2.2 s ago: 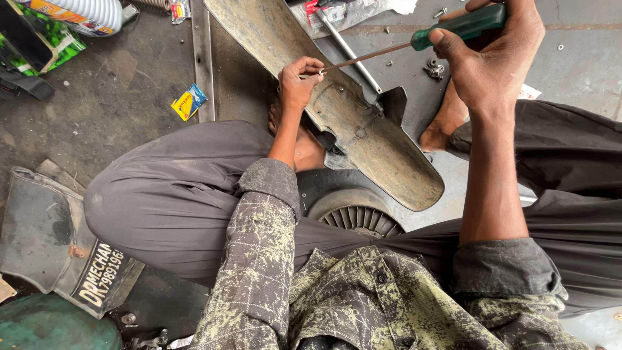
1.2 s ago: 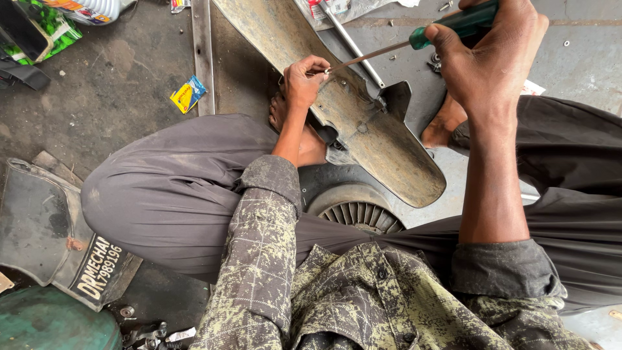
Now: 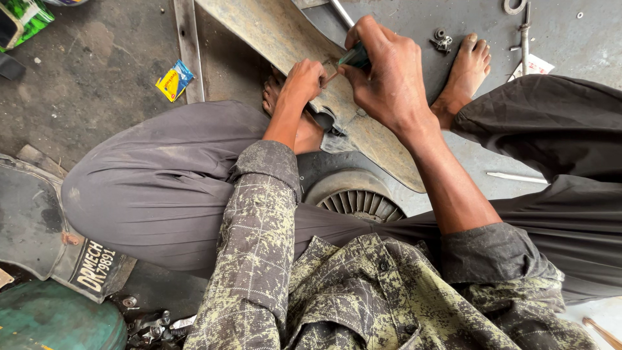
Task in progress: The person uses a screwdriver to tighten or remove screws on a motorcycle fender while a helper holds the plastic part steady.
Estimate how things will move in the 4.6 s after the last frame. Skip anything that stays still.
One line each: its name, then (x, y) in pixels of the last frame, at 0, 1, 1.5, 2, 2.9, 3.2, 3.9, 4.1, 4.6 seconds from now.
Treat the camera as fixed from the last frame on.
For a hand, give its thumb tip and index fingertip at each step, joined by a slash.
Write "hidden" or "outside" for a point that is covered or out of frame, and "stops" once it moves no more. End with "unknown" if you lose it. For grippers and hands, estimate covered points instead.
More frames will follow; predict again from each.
green-handled screwdriver: (350, 59) (333, 87) (325, 100) (323, 106) (318, 117) (305, 116) (464, 18) (493, 10) outside
dusty plastic motorcycle fender: (326, 89) (321, 85) (322, 85) (319, 81) (319, 77) (320, 78) (326, 93) (317, 89) (317, 89)
left hand: (315, 86)/(321, 85) (320, 79)/(314, 79) (314, 79)/(310, 80) (317, 77)/(317, 80) (314, 82)/(315, 82) (312, 78)/(310, 82) (320, 53)/(323, 48) (351, 31)/(353, 24) outside
right hand: (341, 68)/(355, 45) (332, 104)/(324, 79) (317, 122)/(309, 94) (319, 128)/(301, 108) (310, 132)/(293, 119) (299, 132)/(299, 114) (509, 29)/outside (548, 11)/outside outside

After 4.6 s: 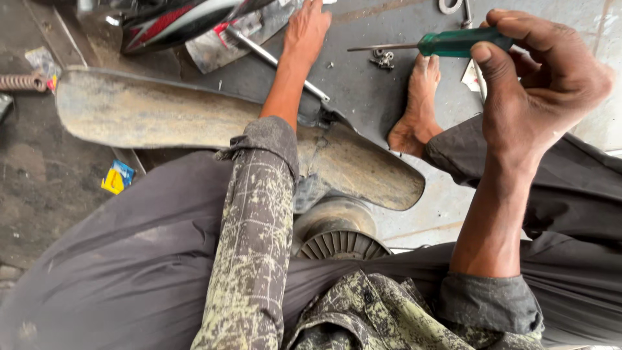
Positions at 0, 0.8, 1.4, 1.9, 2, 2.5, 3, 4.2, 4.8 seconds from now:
green-handled screwdriver: (428, 45) (448, 58) (437, 82) (436, 102) (438, 103) (439, 108) (426, 119) (346, 168) (431, 98)
small metal screw: hidden hidden (283, 42) (280, 58) (281, 60) (294, 67) (299, 73) hidden hidden
left hand: (322, 19)/(319, 18) (299, 30)/(306, 23) (278, 47)/(281, 35) (277, 62)/(281, 50) (278, 63)/(281, 51) (289, 71)/(292, 59) (294, 77)/(295, 66) (305, 96)/(311, 86) (291, 82)/(293, 73)
right hand: (478, 55)/(502, 30) (538, 98)/(554, 63) (551, 113)/(542, 79) (542, 109)/(552, 109) (542, 112)/(554, 115) (541, 129)/(567, 113) (527, 141)/(556, 124) (374, 175)/(400, 162) (490, 102)/(522, 87)

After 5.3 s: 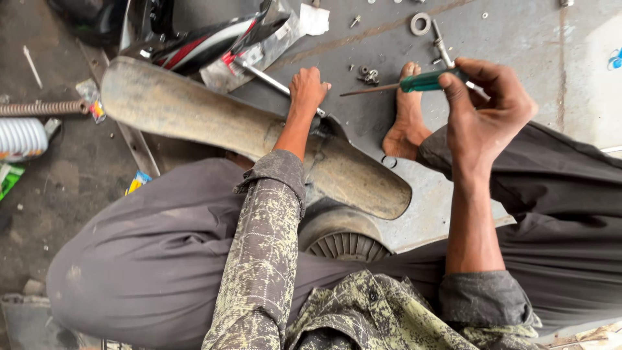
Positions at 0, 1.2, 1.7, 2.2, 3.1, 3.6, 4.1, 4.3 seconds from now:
green-handled screwdriver: (404, 85) (427, 98) (436, 107) (431, 126) (413, 139) (380, 158) (373, 172) (371, 169)
left hand: (328, 85)/(316, 81) (320, 84)/(322, 82) (317, 93)/(316, 87) (317, 99)/(315, 95) (318, 98)/(320, 98) (326, 121)/(329, 118) (330, 134)/(330, 134) (334, 137)/(332, 128)
right hand: (444, 74)/(463, 65) (477, 83)/(499, 71) (503, 88)/(524, 78) (490, 110)/(512, 97) (460, 123)/(484, 112) (420, 150)/(438, 146) (398, 193)/(418, 188) (393, 195)/(411, 190)

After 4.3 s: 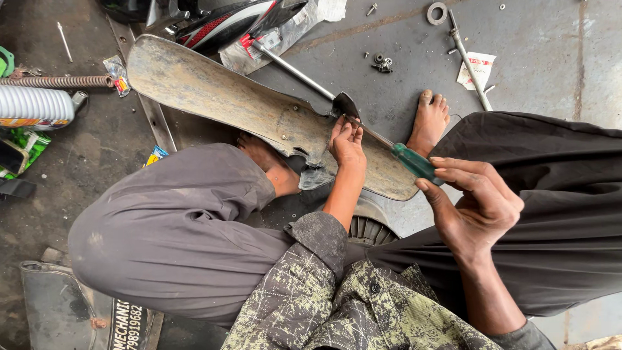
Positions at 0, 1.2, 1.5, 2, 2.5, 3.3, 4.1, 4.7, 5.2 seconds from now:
green-handled screwdriver: (398, 150) (401, 133) (403, 130) (406, 127) (408, 129) (408, 146) (410, 162) stops
dusty plastic motorcycle fender: (285, 123) (293, 129) (292, 129) (293, 129) (293, 129) (283, 138) stops
left hand: (348, 124)/(345, 116) (366, 116)/(337, 103) (370, 117)/(336, 103) (365, 124)/(337, 106) (315, 107)/(319, 94) (329, 128)/(329, 118) (327, 135)/(332, 127) stops
right hand: (419, 177)/(439, 172) (432, 157)/(448, 153) (438, 152)/(453, 147) (441, 146)/(455, 141) (440, 148)/(455, 143) (430, 161)/(441, 147) (415, 179)/(417, 170) (416, 176)/(417, 168) (413, 171)/(414, 164)

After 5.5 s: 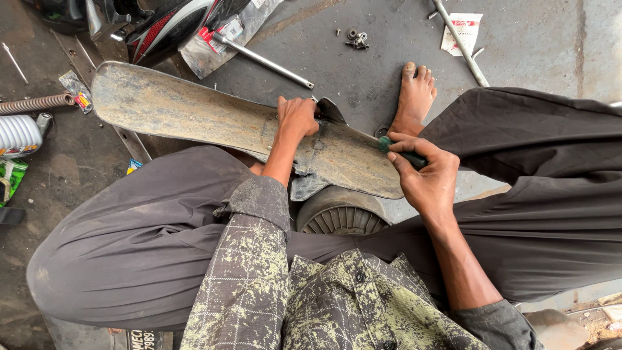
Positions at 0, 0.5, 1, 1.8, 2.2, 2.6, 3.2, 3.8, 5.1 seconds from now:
left hand: (303, 127)/(312, 119) (305, 124)/(315, 113) (308, 122)/(322, 112) (316, 122)/(319, 126) (301, 120)/(304, 127) (307, 119)/(312, 120) stops
right hand: (392, 154)/(392, 146) (391, 154)/(392, 146) (394, 156)/(396, 148) (392, 162)/(392, 153) (398, 157)/(399, 149) (399, 155)/(402, 146) (399, 160)/(398, 152) (398, 162)/(398, 154) (396, 167)/(396, 160)

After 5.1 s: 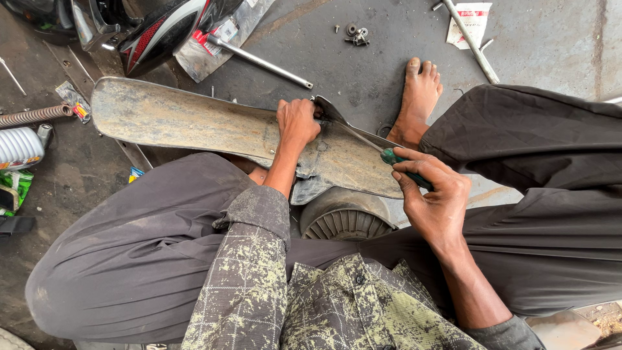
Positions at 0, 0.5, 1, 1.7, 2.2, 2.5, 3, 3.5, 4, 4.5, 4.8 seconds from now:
green-handled screwdriver: (387, 156) (387, 154) (383, 154) (382, 152) (376, 150) (377, 149) (376, 151) (374, 150) (373, 148) (377, 149) (378, 150)
left hand: (307, 119)/(311, 117) (302, 128)/(308, 123) (306, 132)/(314, 119) (307, 131)/(313, 125) (312, 133)/(313, 129) (309, 127)/(313, 127) (310, 127)/(312, 123) (317, 117)/(316, 117) (313, 110)/(312, 112) stops
right hand: (396, 171)/(396, 164) (397, 170)/(396, 164) (392, 170)/(391, 164) (392, 168)/(391, 162) (383, 164)/(381, 159) (384, 163)/(383, 156) (385, 166)/(382, 159) (382, 162)/(382, 155) (380, 160)/(379, 153) (387, 156)/(388, 151) (387, 159)/(388, 153)

